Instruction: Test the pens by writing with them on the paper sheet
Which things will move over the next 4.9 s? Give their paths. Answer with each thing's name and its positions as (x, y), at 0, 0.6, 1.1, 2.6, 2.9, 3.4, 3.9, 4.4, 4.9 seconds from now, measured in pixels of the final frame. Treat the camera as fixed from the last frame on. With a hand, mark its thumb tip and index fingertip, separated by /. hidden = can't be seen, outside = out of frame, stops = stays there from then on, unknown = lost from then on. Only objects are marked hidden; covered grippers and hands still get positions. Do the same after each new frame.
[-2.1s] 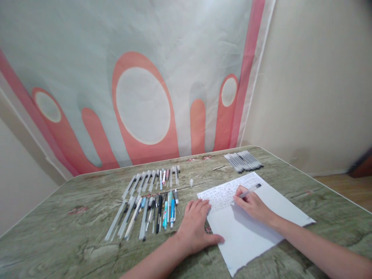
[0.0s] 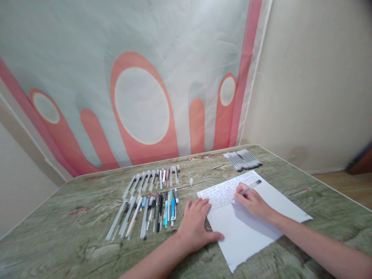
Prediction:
translucent gel pen with black end: (248, 189) (209, 169) (210, 170) (200, 192) stops
left hand: (225, 243)/(215, 207) (227, 247)/(215, 211) (188, 192)/(190, 192) (185, 177)/(182, 174) stops
right hand: (236, 194)/(240, 198) (205, 165)/(200, 168) (205, 168)/(202, 170) (196, 190)/(189, 187) stops

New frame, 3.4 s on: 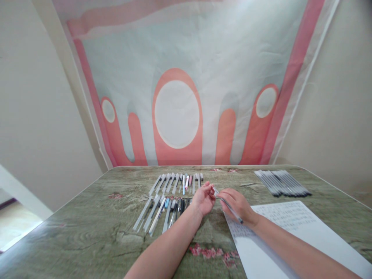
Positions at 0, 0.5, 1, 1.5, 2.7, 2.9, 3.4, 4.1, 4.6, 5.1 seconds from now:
translucent gel pen with black end: (229, 206) (228, 206) (229, 205) (229, 206) (231, 198) (230, 197) (228, 201) (227, 201) (227, 204) (219, 195)
clear pen cap: (214, 189) (214, 188) (214, 188) (215, 188) hidden hidden (208, 183) (213, 185) (214, 185) (207, 181)
left hand: (212, 187)/(208, 183) (212, 187)/(208, 183) (212, 187)/(208, 183) (212, 186)/(208, 183) (217, 199)/(221, 199) (213, 201)/(219, 199) (209, 184)/(206, 180) (213, 184)/(211, 181) (216, 184)/(214, 181) (210, 181)/(205, 177)
right hand: (224, 203)/(217, 197) (224, 202)/(217, 197) (224, 203)/(216, 197) (224, 202)/(217, 196) (226, 195)/(222, 190) (226, 196)/(221, 189) (226, 201)/(221, 195) (225, 202)/(219, 197) (225, 202)/(220, 199) (225, 195)/(219, 189)

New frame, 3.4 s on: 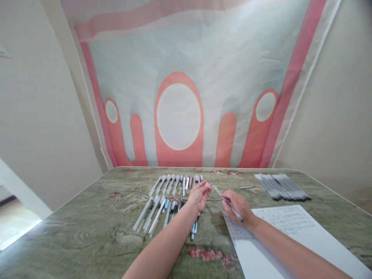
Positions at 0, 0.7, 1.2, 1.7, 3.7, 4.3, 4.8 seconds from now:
white paper sheet with writing: (290, 243) (290, 243) (290, 243) (290, 243) (290, 243) (265, 230) (285, 243)
translucent gel pen with black end: (228, 203) (227, 203) (227, 206) (220, 196) hidden hidden hidden
translucent gel pen with black end: (194, 181) (194, 181) (194, 181) hidden (195, 180) (206, 185) (219, 192)
left hand: (210, 185)/(206, 181) (214, 186)/(212, 182) (216, 186)/(214, 183) (210, 183)/(206, 179) (204, 194)/(202, 194) (204, 194)/(206, 196) (211, 197)/(214, 195)
right hand: (226, 203)/(221, 197) (225, 203)/(220, 198) (225, 204)/(220, 201) (225, 196)/(219, 191) (228, 184)/(228, 183) (213, 183)/(207, 180) (227, 193)/(221, 188)

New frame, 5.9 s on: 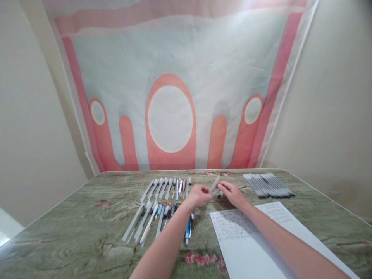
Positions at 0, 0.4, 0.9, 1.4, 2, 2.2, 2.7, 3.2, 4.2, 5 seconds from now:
translucent gel pen with black end: (214, 184) (204, 175) (189, 179) (199, 181) (199, 183) (199, 183) (200, 185) stops
thin black ink refill: (220, 188) (219, 182) (210, 191) (210, 189) hidden hidden hidden hidden hidden hidden
left hand: (211, 199)/(211, 196) (211, 186)/(209, 184) (197, 181)/(193, 179) (207, 185)/(206, 185) (202, 182)/(204, 182) (203, 182)/(204, 182) (206, 184)/(205, 186) (208, 185)/(206, 185) stops
right hand: (220, 186)/(216, 187) (220, 186)/(218, 189) (214, 195)/(212, 197) (215, 190)/(215, 188) (217, 195)/(215, 196) (216, 196)/(215, 199) (217, 188)/(214, 187) (217, 189)/(215, 187) (217, 188)/(214, 187) (217, 188)/(216, 190)

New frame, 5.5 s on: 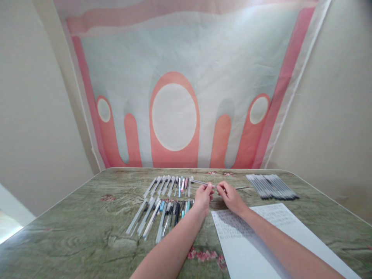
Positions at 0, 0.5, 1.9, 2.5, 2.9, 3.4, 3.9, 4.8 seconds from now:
white paper sheet with writing: (273, 243) (273, 243) (273, 243) (273, 243) (277, 251) (281, 253) (280, 252) (278, 250)
translucent gel pen with black end: (205, 183) (205, 183) (205, 184) (229, 184) (244, 180) (285, 218) (276, 223) (276, 225)
left hand: (213, 184)/(212, 185) (213, 184)/(212, 184) (214, 184)/(213, 184) (233, 197)/(235, 203) (249, 252)/(241, 222) (247, 246)/(240, 218) stops
right hand: (219, 188)/(218, 191) (221, 186)/(220, 194) (220, 186)/(220, 196) (226, 182)/(223, 177) (239, 178)/(233, 178) (264, 219)/(268, 226) (261, 223)/(264, 230) (261, 225)/(264, 230)

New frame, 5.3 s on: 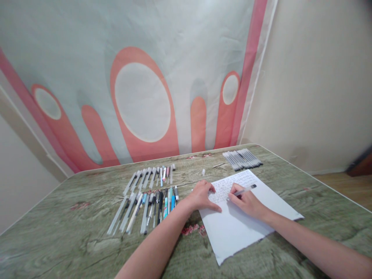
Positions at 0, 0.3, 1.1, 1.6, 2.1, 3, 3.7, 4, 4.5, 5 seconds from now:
translucent gel pen with black end: (242, 192) (243, 192) (243, 192) (242, 179) (211, 170) (213, 171) (210, 168) (209, 169) stops
clear pen cap: (203, 172) (203, 172) (203, 172) (203, 172) (203, 172) (203, 172) (194, 176) stops
left hand: (221, 214)/(215, 193) (221, 214)/(216, 193) (221, 214)/(215, 193) (220, 214)/(215, 193) (218, 213)/(214, 194) (200, 175)/(199, 177) (194, 175)/(195, 181) stops
right hand: (230, 195)/(233, 199) (231, 195)/(233, 199) (230, 196)/(234, 199) (229, 182)/(231, 186) (205, 168)/(204, 164) (208, 167)/(206, 164) (204, 171)/(204, 170) (204, 172)/(202, 172) stops

